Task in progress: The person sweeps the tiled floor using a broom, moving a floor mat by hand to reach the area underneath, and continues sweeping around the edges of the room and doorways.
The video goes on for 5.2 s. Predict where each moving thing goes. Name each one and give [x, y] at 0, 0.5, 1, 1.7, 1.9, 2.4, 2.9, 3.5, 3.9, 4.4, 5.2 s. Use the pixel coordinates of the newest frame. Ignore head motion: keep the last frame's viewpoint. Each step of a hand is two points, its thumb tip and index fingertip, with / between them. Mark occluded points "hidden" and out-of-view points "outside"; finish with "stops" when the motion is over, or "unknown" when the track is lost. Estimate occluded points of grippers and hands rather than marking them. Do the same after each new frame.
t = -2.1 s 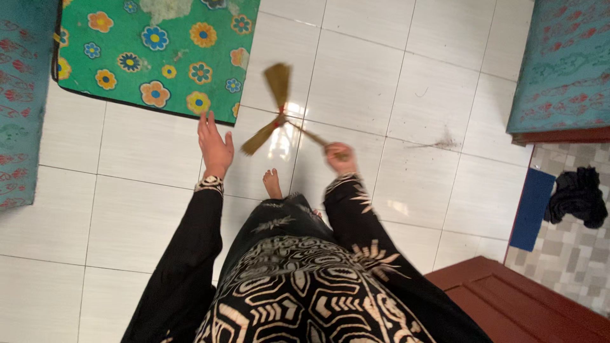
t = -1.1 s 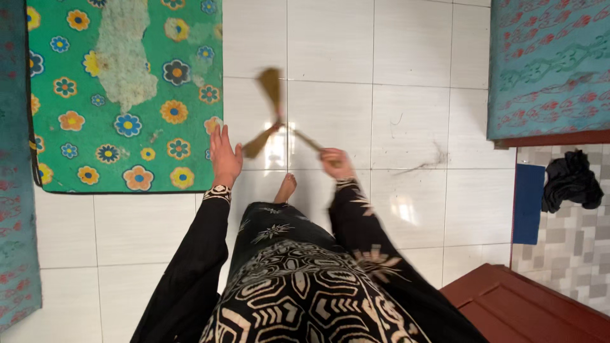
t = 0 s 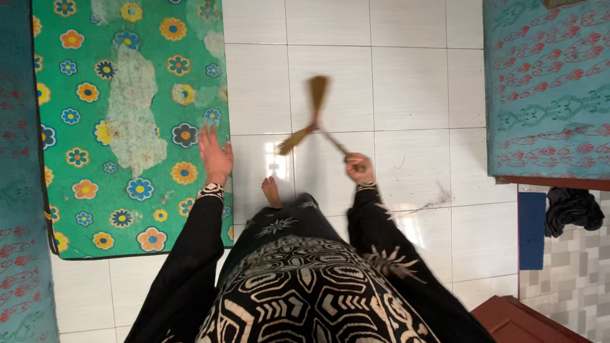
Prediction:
straw broom with bamboo handle: [316, 127] [319, 69] [299, 55] outside outside outside outside outside outside outside outside
left hand: [231, 145]/[214, 127] [244, 120]/[229, 102] [266, 63]/[253, 41] [231, 11]/outside outside outside outside outside outside outside outside
right hand: [350, 151]/[346, 149] [308, 144]/[307, 148] [342, 77]/[341, 74] [294, 31]/[294, 32] [276, 6]/[271, 5] outside outside outside outside outside outside

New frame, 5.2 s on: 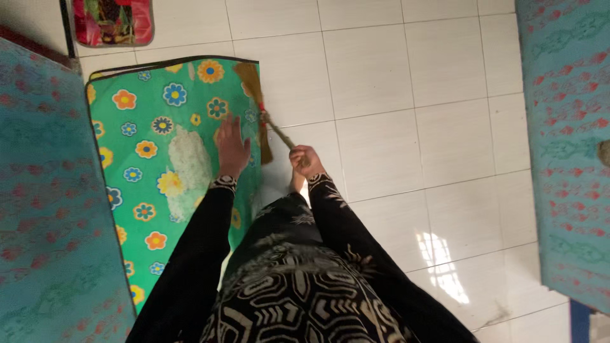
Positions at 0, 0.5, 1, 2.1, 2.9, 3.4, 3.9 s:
straw broom with bamboo handle: [268, 121] [389, 72] [233, 12] outside outside outside outside
left hand: [247, 139]/[236, 117] [267, 82]/[255, 54] [238, 53]/[220, 22] outside outside outside outside
right hand: [300, 153]/[301, 146] [335, 112]/[334, 113] [275, 66]/[278, 70] outside outside outside outside

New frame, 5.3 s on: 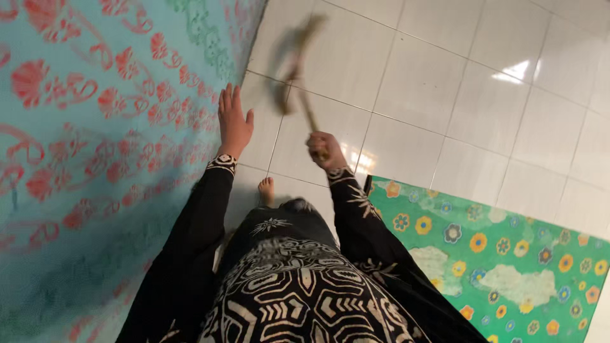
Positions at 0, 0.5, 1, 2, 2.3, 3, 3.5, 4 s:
straw broom with bamboo handle: [299, 86] [303, 78] [403, 31] outside outside outside outside outside
left hand: [251, 113]/[236, 88] [266, 79]/[254, 52] [294, 36]/[285, 4] outside outside outside outside outside
right hand: [314, 135]/[322, 140] [353, 98]/[357, 96] [354, 87]/[352, 89] [349, 36]/[350, 36] outside outside [418, 3]/[418, 7] outside

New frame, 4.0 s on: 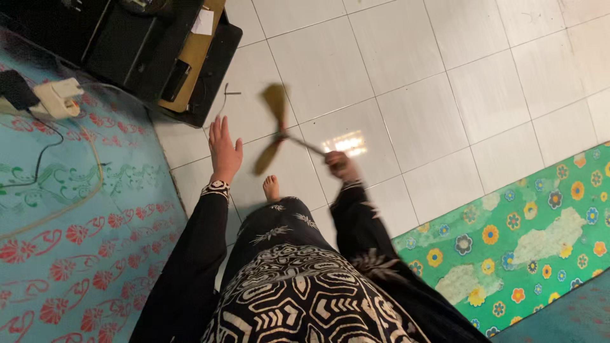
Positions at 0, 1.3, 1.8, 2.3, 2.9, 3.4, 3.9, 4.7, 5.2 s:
straw broom with bamboo handle: [285, 135] [352, 34] outside outside outside outside outside outside [471, 71]
left hand: [241, 141]/[225, 118] [268, 50]/[254, 24] [257, 12]/outside outside outside outside outside outside outside
right hand: [328, 148]/[329, 149] [363, 56]/[358, 55] [317, 38]/[322, 38] outside outside/[347, 3] outside outside outside [382, 59]/[377, 64]

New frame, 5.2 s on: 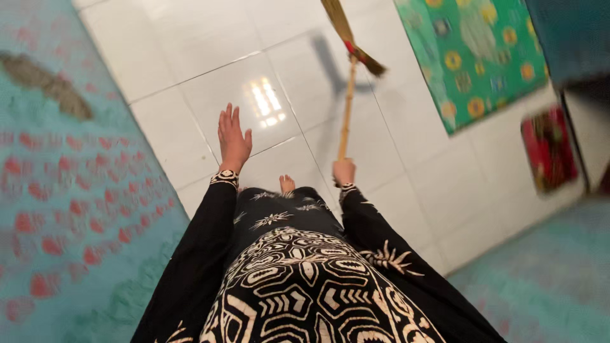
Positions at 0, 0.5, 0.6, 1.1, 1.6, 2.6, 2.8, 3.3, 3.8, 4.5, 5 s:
straw broom with bamboo handle: [353, 69] [349, 186] [320, 173] [272, 81] [405, 205] [427, 96] [453, 148] [414, 95] [435, 64] [370, 57] [431, 12]
left hand: [249, 134]/[235, 110] [246, 144]/[243, 120] [237, 144]/[233, 120] [246, 134]/[244, 110] [313, 146]/[321, 123] [354, 98]/[360, 72] [361, 93]/[368, 69] [353, 61]/[357, 35] [391, 68]/[400, 42] [328, 66]/[323, 39] [369, 29]/[369, 1]
right hand: [337, 162]/[340, 165] [316, 202]/[317, 202] [275, 195]/[276, 196] [295, 168]/[294, 170] [362, 223]/[360, 227] [378, 171]/[381, 172] [400, 174]/[403, 175] [350, 126]/[351, 126] [415, 137]/[415, 140] [360, 107]/[363, 108] [420, 87]/[422, 91]

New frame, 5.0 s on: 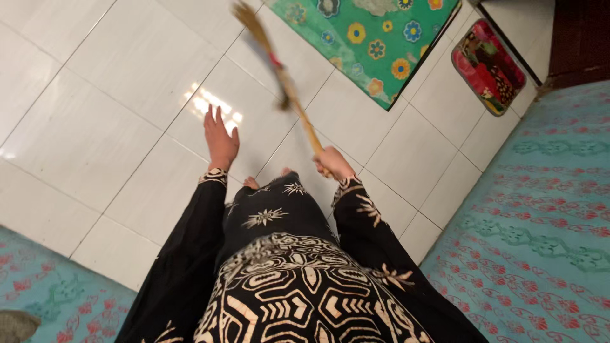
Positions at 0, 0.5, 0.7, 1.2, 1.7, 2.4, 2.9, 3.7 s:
straw broom with bamboo handle: [285, 81] [286, 102] [178, 88] [176, 9] [215, 95] [80, 17] [195, 18] outside
left hand: [235, 129]/[217, 106] [196, 137]/[170, 121] [179, 149]/[149, 139] [179, 124]/[149, 112] [122, 151]/[86, 141] [75, 110]/[33, 92] [62, 70]/[20, 48] outside
right hand: [315, 158]/[319, 161] [270, 163]/[275, 157] [219, 137]/[219, 138] [249, 94]/[257, 96] [206, 155]/[201, 154] [179, 107]/[181, 110] [186, 76]/[191, 78] [163, 9]/[168, 10]

